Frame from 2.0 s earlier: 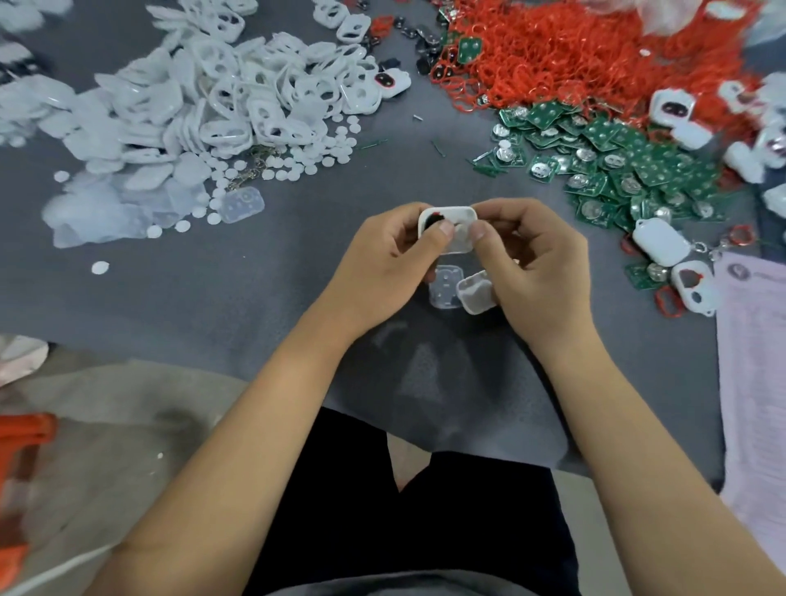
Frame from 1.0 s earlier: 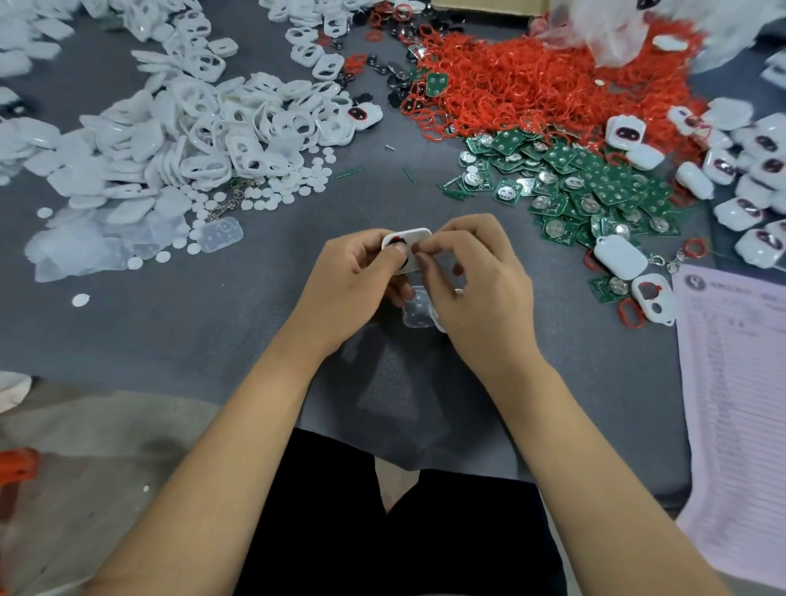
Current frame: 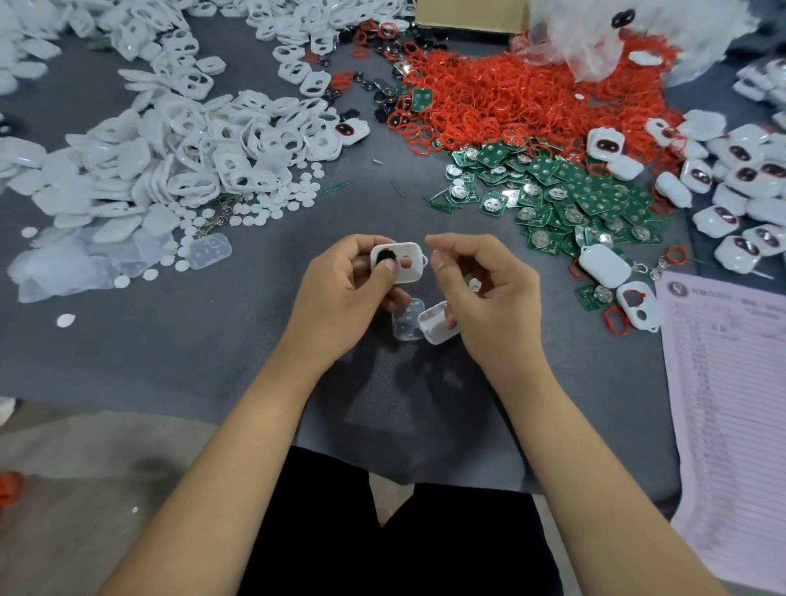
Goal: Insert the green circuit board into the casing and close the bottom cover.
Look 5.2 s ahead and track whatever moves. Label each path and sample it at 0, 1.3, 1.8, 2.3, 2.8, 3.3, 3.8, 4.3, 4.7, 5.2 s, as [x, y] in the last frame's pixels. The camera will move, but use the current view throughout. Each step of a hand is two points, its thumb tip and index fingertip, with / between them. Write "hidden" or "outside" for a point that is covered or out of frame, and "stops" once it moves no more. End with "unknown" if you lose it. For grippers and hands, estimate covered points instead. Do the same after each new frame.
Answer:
white casing with dark oval window: [398, 262] [404, 265] [400, 262] [403, 264] [393, 262] [390, 274] [391, 270] [377, 254] stops
translucent plastic insert: [409, 320] [409, 320] [409, 320] [409, 320] [409, 320] [409, 320] [409, 320] [405, 319] [439, 279] [417, 222]
left hand: [385, 264]/[394, 251] [391, 271]/[396, 249] [392, 268]/[395, 246] [396, 271]/[404, 253] [394, 261]/[395, 256] [388, 275]/[406, 277] [389, 269]/[407, 270] [375, 249]/[394, 247] [363, 245]/[394, 245] [343, 229]/[395, 240]
right hand: [442, 257]/[435, 242] [418, 266]/[417, 270] [415, 261]/[419, 275] [413, 264]/[429, 263] [415, 260]/[407, 246] [538, 270]/[521, 260] [480, 289]/[485, 274] [409, 305]/[419, 283] [463, 278]/[460, 281] [441, 224]/[439, 227]

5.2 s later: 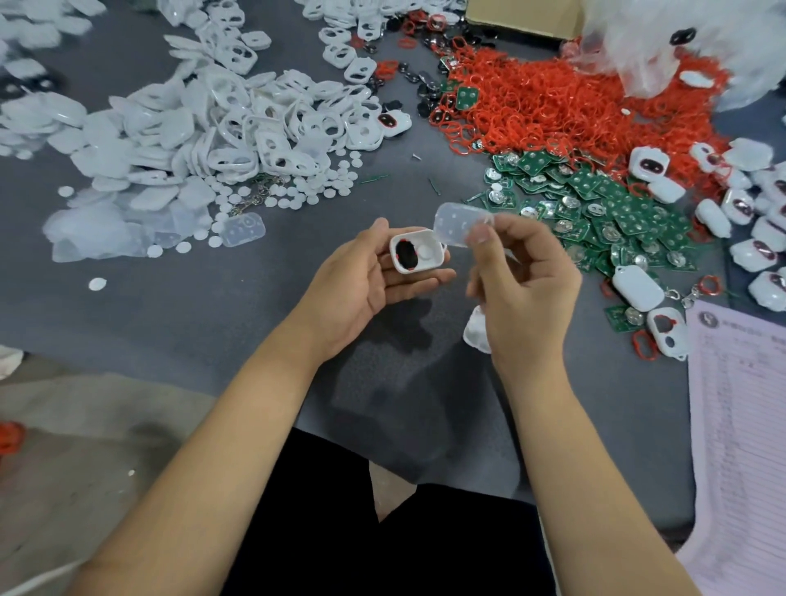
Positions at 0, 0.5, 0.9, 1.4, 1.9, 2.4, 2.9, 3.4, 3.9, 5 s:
white casing with dark oval window: [416, 251] [419, 254] [420, 256] [422, 259] [423, 259] [426, 259] [421, 258] [416, 258] [415, 266] [413, 259]
translucent plastic insert: [462, 225] [423, 254] [419, 257] [421, 259] [422, 260] [423, 259] [420, 259] [416, 259] [415, 267] [413, 259]
green circuit board: [516, 301] [516, 301] [516, 301] [516, 301] [516, 301] [516, 301] [516, 301] [516, 301] [516, 301] [528, 274]
left hand: [382, 223]/[431, 239] [391, 242]/[436, 240] [397, 242]/[437, 242] [404, 242]/[444, 242] [407, 257]/[442, 243] [419, 272]/[437, 244] [414, 260]/[441, 243] [416, 251]/[433, 250] [421, 261]/[429, 265] [384, 229]/[429, 250]
right hand: [485, 229]/[483, 232] [446, 253]/[443, 252] [440, 254]/[438, 254] [435, 254]/[436, 256] [435, 255]/[435, 258] [434, 253]/[447, 245] [455, 265]/[436, 250] [559, 272]/[540, 253] [534, 308]/[533, 288] [533, 278]/[557, 259]

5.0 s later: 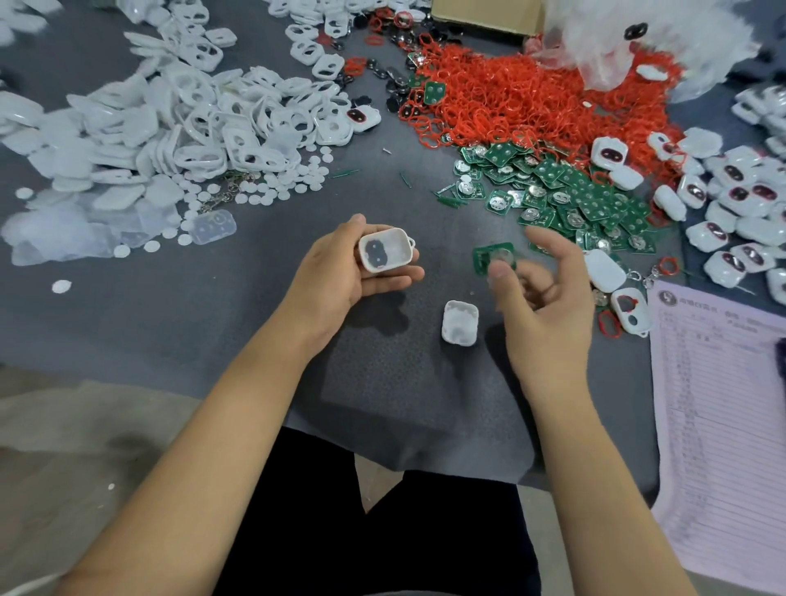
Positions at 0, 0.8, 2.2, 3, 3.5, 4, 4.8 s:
green circuit board: [494, 258] [403, 230] [391, 239] stops
left hand: [355, 221]/[401, 240] [368, 235]/[388, 210] [364, 237]/[400, 228] [362, 236]/[397, 225] [375, 243]/[399, 227] [376, 244]/[399, 225] [386, 252]/[404, 225]
right hand: [500, 263]/[522, 243] [407, 236]/[422, 203] [393, 244]/[401, 218] [393, 246]/[400, 220] [395, 247]/[403, 220] [406, 243]/[405, 233] [406, 243]/[411, 240]

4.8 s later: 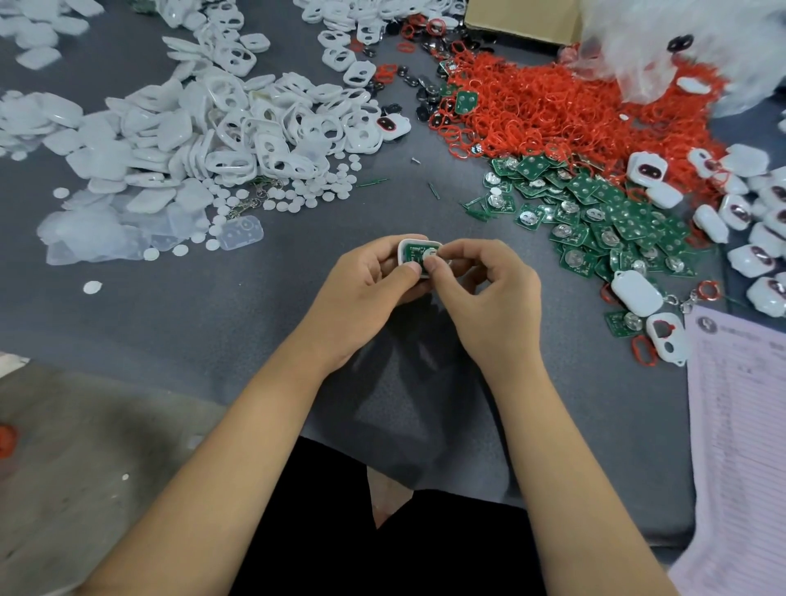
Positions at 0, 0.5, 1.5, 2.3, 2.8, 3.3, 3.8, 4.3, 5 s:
right hand: [435, 258]/[440, 255] [432, 260]/[443, 257] [439, 255]/[447, 230] [440, 258]/[440, 241] stops

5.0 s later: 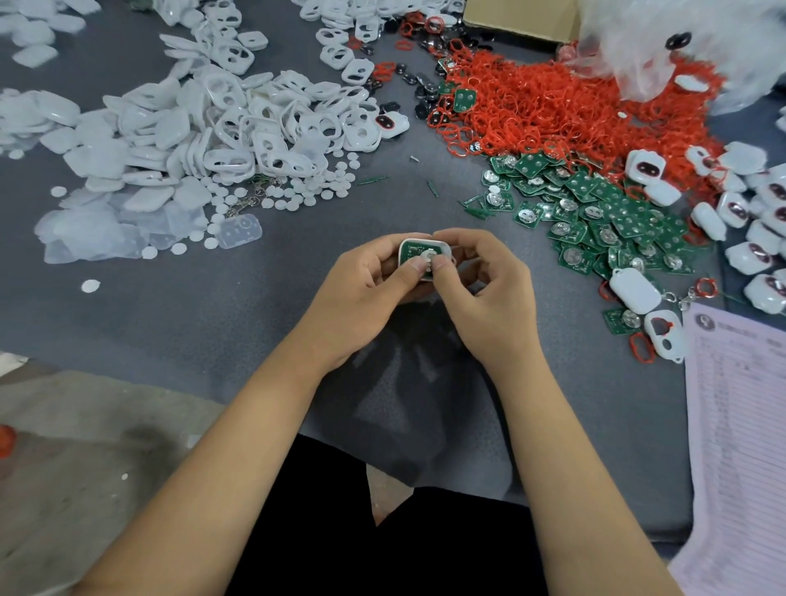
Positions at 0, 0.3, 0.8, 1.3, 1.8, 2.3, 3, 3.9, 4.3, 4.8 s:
white casing with dark oval window: [425, 258] [412, 247] [415, 257] [466, 272] [471, 282] [470, 280] [466, 286] [460, 279] stops
green circuit board: [424, 258] [408, 247] [413, 258] [466, 275] [473, 286] [473, 284] [468, 291] [462, 281] hidden hidden
white bottom cover: hidden [492, 345] [492, 345] [492, 345] [510, 345] [532, 338] [517, 347] [498, 287] [466, 270] [462, 272]
left hand: [419, 264]/[435, 243] [407, 254]/[421, 238] [419, 254]/[422, 248] [465, 267]/[467, 261] [468, 278]/[462, 274] [469, 269]/[478, 265] [465, 273]/[478, 276] [451, 258]/[477, 265] [436, 252]/[474, 263] [431, 252]/[470, 257]
right hand: [441, 258]/[437, 241] [496, 236]/[469, 231] [571, 238]/[531, 228] [544, 342]/[537, 323] [519, 349]/[523, 328] [556, 358]/[549, 336] [503, 360]/[526, 334] [487, 298]/[509, 278] [453, 280]/[474, 254] [449, 283]/[470, 257]

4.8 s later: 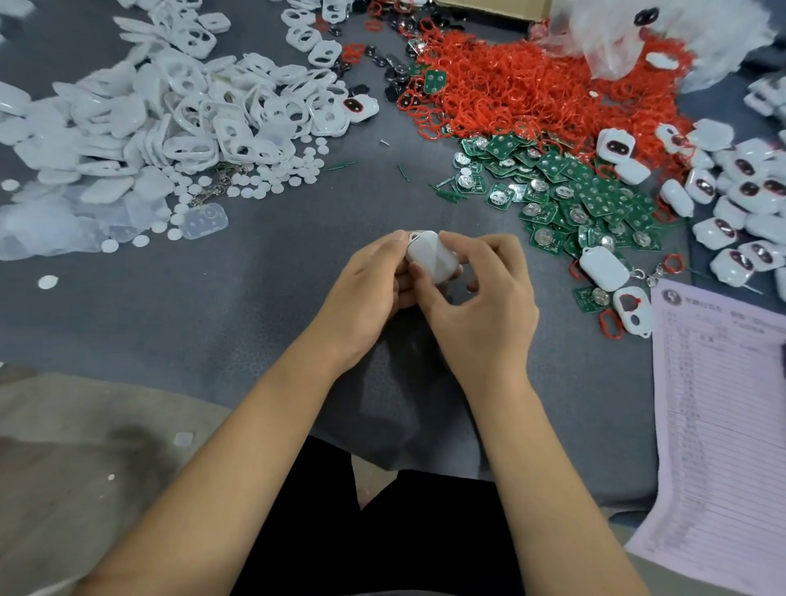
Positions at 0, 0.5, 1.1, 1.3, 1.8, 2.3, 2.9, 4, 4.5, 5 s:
white casing with dark oval window: [430, 258] [426, 254] [429, 242] [426, 250] [422, 244] [422, 243] [426, 244] [419, 257] [415, 260] [421, 263]
white bottom cover: [432, 256] [427, 252] [429, 240] [428, 248] [421, 240] [422, 238] [426, 237] hidden hidden hidden
left hand: [400, 236]/[439, 239] [413, 244]/[431, 238] [412, 234]/[428, 224] [408, 237]/[419, 238] [409, 235]/[410, 243] [415, 238]/[422, 268] [409, 225]/[409, 287] [399, 242]/[412, 243] [398, 252]/[407, 241] [410, 261]/[411, 250]
right hand: [418, 266]/[439, 240] [420, 274]/[438, 233] [440, 245]/[437, 239] [439, 252]/[437, 251] [434, 251]/[429, 241] [442, 246]/[429, 230] [451, 247]/[435, 210] [445, 249]/[426, 234] [435, 255]/[420, 246] [433, 261]/[423, 248]

